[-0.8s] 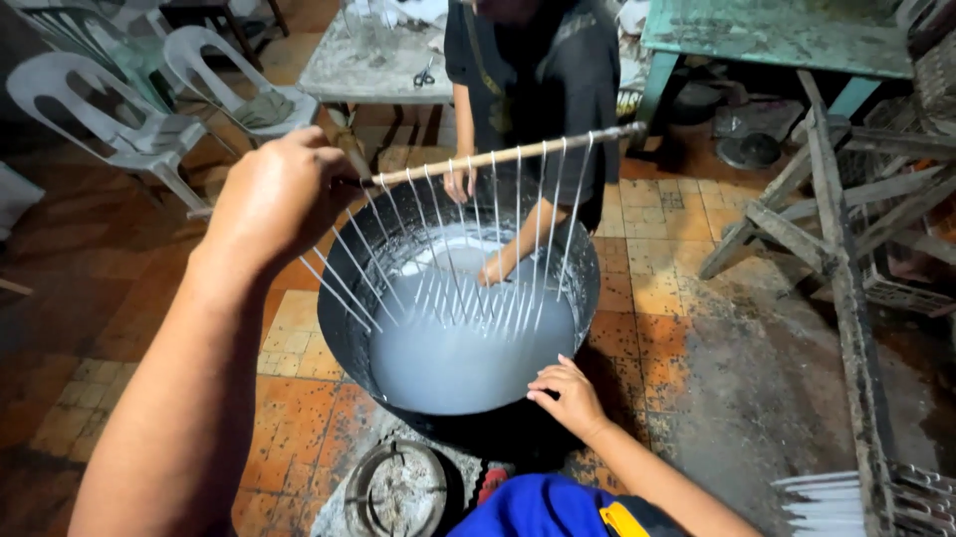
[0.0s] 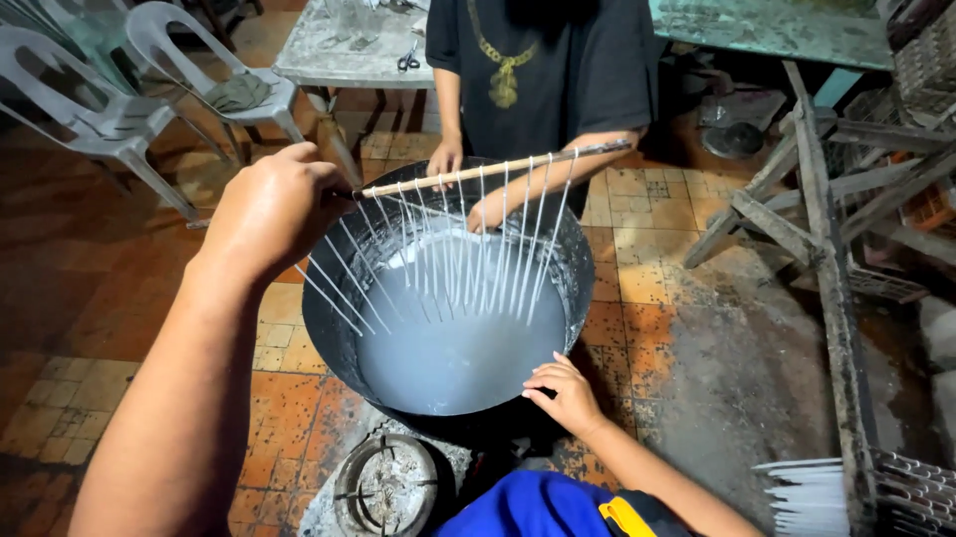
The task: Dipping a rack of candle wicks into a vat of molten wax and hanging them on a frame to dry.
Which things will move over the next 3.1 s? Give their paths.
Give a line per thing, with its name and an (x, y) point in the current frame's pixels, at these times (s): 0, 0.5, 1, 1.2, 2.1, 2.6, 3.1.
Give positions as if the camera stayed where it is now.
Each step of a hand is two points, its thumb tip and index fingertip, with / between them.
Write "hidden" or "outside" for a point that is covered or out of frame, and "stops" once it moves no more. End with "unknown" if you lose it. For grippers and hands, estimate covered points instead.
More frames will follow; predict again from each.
wooden stick rack with thin candle wicks: (472, 201) (464, 292) (468, 322) (470, 319) (471, 318) (459, 306) (454, 265)
left hand: (340, 204)/(341, 199) (387, 299)/(386, 294) (423, 318)/(421, 316) (432, 316)/(430, 318) (435, 323)/(435, 326) (418, 302)/(419, 307) (386, 259)/(386, 259)
right hand: (523, 390)/(524, 386) (523, 392)/(526, 388) (525, 390)/(528, 386) (524, 391)/(528, 388) (527, 400)/(533, 394) (627, 288)/(622, 304) (939, 311)/(926, 315)

